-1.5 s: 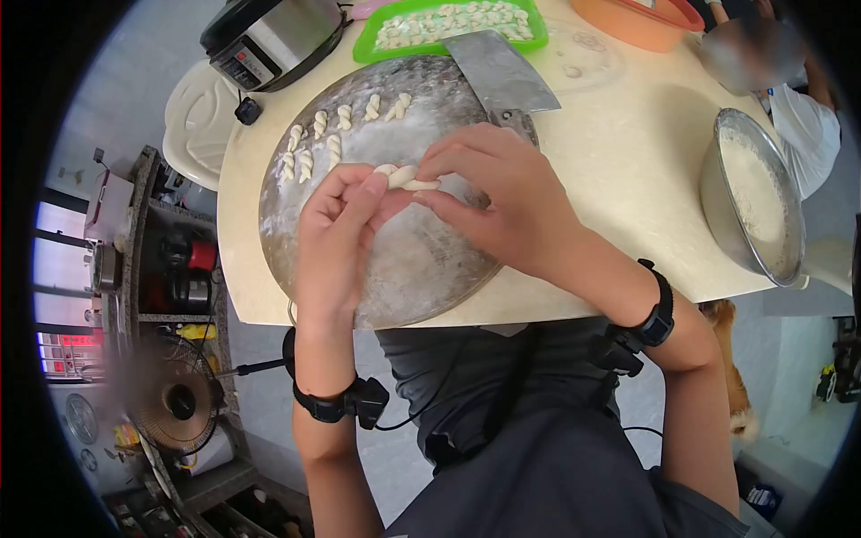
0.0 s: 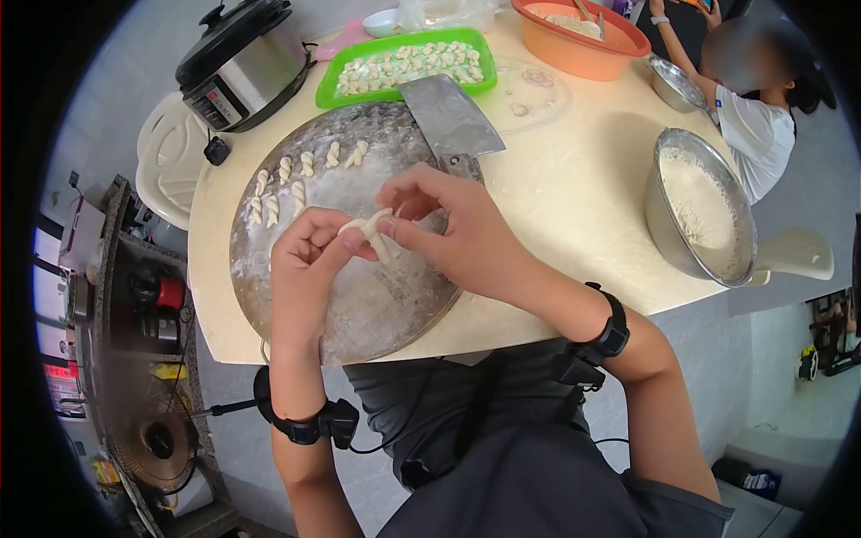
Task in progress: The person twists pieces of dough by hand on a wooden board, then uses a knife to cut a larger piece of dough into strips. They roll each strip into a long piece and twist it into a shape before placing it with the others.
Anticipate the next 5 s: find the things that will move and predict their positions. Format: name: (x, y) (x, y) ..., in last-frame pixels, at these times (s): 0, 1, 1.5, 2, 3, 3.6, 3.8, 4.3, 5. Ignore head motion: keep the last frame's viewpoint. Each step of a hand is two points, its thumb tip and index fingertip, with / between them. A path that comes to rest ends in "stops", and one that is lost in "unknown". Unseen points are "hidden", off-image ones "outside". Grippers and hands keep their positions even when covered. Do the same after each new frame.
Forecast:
twisted dough piece: (371, 231) (362, 253) (366, 250) (361, 251) (362, 262) (360, 275) (355, 276) (359, 271) (367, 256)
left hand: (355, 230)/(354, 224) (347, 243)/(349, 237) (346, 245)/(351, 240) (343, 245)/(347, 237) (342, 257)/(341, 246) (345, 268)/(349, 255) (339, 271)/(345, 261) (350, 295)/(348, 269) (352, 251)/(355, 240)
right hand: (387, 232)/(386, 203) (377, 272)/(372, 243) (386, 270)/(381, 250) (390, 269)/(384, 253) (389, 279)/(385, 267) (388, 293)/(376, 280) (384, 295)/(372, 281) (375, 266)/(367, 259) (385, 238)/(377, 256)

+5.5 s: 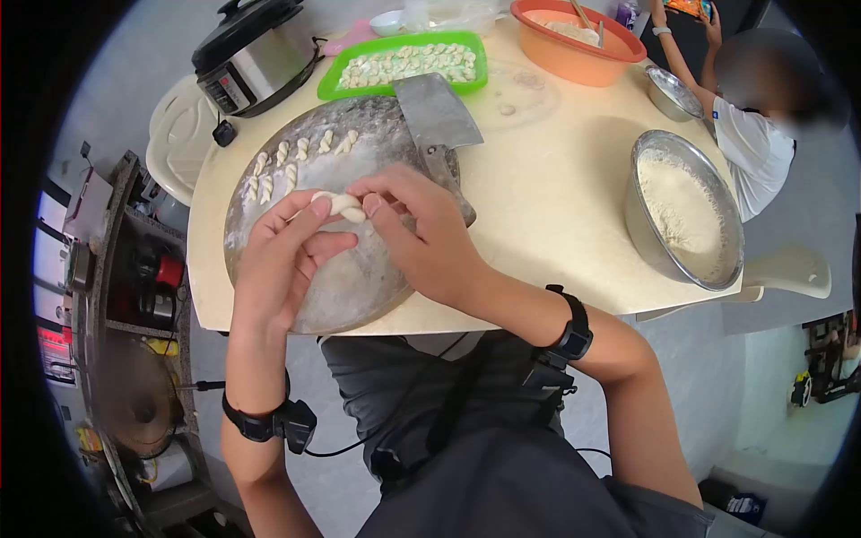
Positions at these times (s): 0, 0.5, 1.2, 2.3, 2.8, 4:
twisted dough piece: (342, 204) (332, 212) (330, 219) (326, 247) (314, 185) (313, 171)
left hand: (316, 202)/(330, 196) (308, 222)/(319, 209) (305, 213)/(316, 205) (309, 247)/(314, 228) (309, 179)/(314, 166) (322, 209)/(317, 179)
right hand: (359, 213)/(359, 191) (346, 232)/(355, 208) (346, 234)/(347, 221) (351, 244)/(347, 229) (347, 254)/(346, 237) (344, 268)/(347, 261)

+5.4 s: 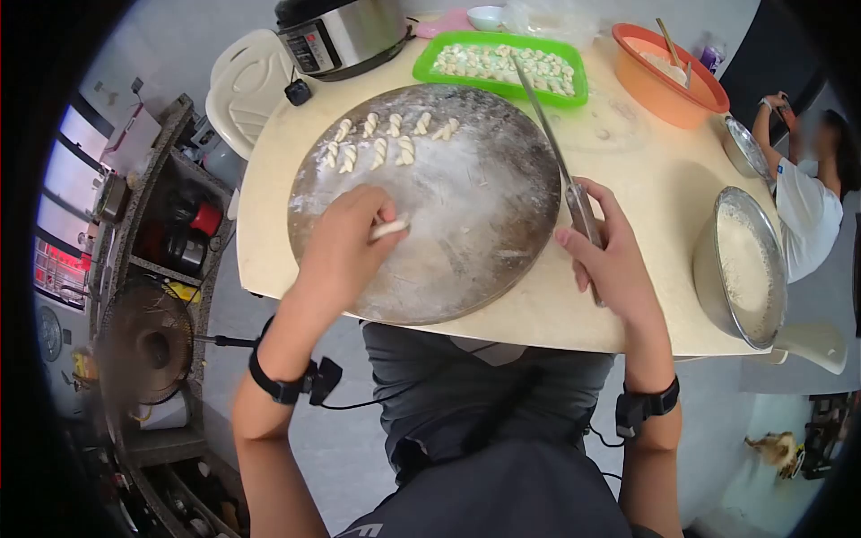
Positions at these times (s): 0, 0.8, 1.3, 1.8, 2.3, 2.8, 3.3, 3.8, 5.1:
cleaver with wooden handle: (553, 148) (439, 233) (420, 239) (431, 240) (427, 241) (421, 254) (500, 152) (594, 149) (607, 173)
flat dough slab: (385, 230) (407, 227) (388, 241) (390, 241) (392, 242) (392, 242) (388, 238) (353, 207) (350, 205)
small dough strip: hidden hidden (421, 223) (421, 223) (421, 223) (421, 223) (421, 223) (421, 223) (428, 278)
left hand: (399, 235)/(384, 217) (407, 261)/(401, 238) (381, 217)/(363, 181) (370, 210)/(355, 179) (373, 167)/(359, 153) (393, 166)/(380, 152) (402, 251)/(381, 215) (354, 219)/(349, 180) (463, 358)/(421, 272)
right hand: (561, 233)/(569, 191) (492, 359)/(484, 277) (459, 379)/(456, 294) (460, 377)/(456, 301) (459, 366)/(452, 297) (449, 368)/(446, 296) (531, 312)/(532, 231) (594, 233)/(601, 182) (590, 213)/(609, 161)

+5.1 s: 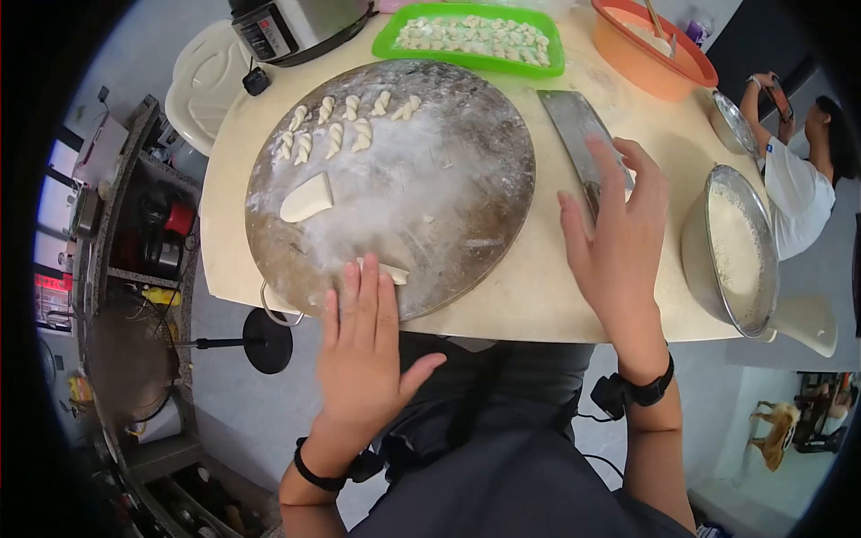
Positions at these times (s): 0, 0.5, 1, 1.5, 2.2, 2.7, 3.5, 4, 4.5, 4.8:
small dough strip: (391, 274) (407, 236) (424, 197) (391, 221) (437, 226) (426, 232) (428, 198) stops
left hand: (436, 358)/(383, 271) (455, 300)/(400, 206) (458, 267)/(406, 184) (360, 244)/(349, 208) (314, 263)/(302, 247) (327, 283)/(313, 253) (321, 288)/(327, 257) (321, 290)/(330, 257) (315, 309)/(326, 262) (316, 305)/(328, 263)
right hand: (569, 196)/(590, 138) (484, 226)/(461, 158) (503, 227)/(490, 170) (415, 242)/(409, 221) (420, 340)/(418, 230) (415, 324)/(422, 205) (396, 229)/(403, 161) (406, 229)/(406, 171) (406, 229)/(407, 179) (409, 233)/(409, 187)

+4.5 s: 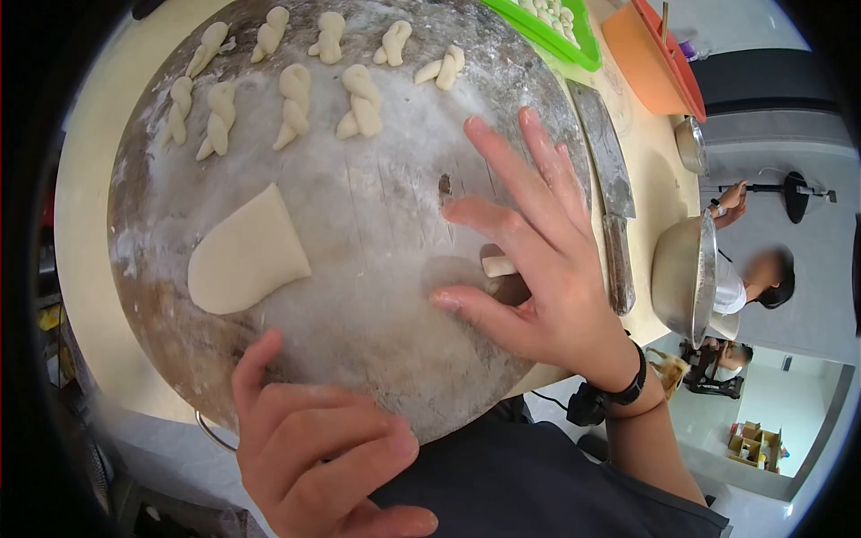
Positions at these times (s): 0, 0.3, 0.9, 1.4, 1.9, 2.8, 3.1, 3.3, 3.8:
left hand: (447, 530)/(383, 433) (458, 531)/(389, 435) (448, 532)/(385, 436) (459, 524)/(380, 422) (456, 526)/(382, 427) (441, 535)/(380, 441) (463, 526)/(390, 436) stops
right hand: (443, 296)/(458, 216) (447, 301)/(460, 230) (443, 318)/(452, 250) (433, 312)/(453, 218) (453, 293)/(462, 195) (497, 252)/(509, 236) (504, 242)/(509, 227) (507, 245)/(515, 221) (507, 247)/(511, 230)

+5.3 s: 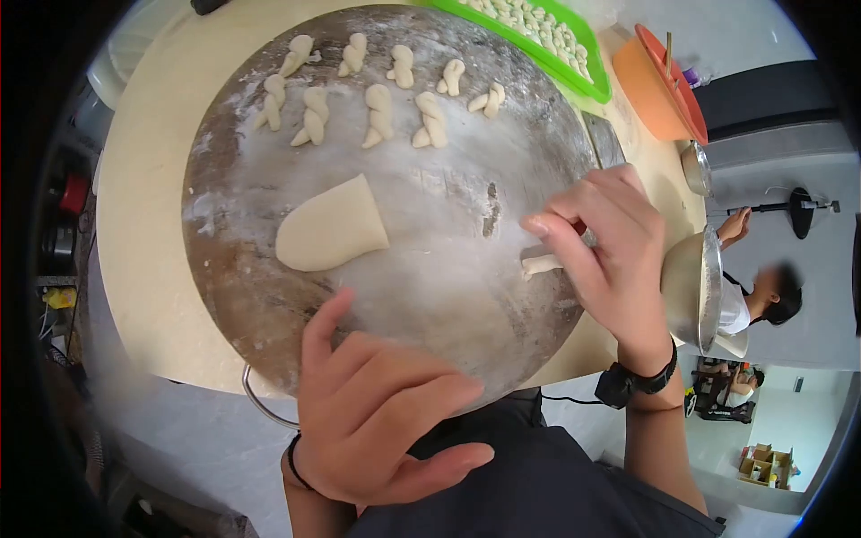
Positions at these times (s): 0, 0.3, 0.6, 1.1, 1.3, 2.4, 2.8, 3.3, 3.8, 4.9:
left hand: (496, 449)/(454, 383) (507, 414)/(479, 348) (508, 395)/(486, 325) (501, 394)/(483, 330) (500, 393)/(486, 330) (493, 386)/(487, 327) (494, 382)/(485, 321) (498, 381)/(491, 321) (488, 377)/(485, 327) (524, 328)/(515, 235)
right hand: (522, 227)/(552, 226) (506, 220)/(511, 202) (478, 243)/(449, 176) (464, 248)/(452, 190) (471, 243)/(462, 193) (457, 268)/(433, 171) (499, 299)/(476, 203) (507, 295)/(479, 202) (453, 261)/(438, 170) (580, 269)/(589, 196)

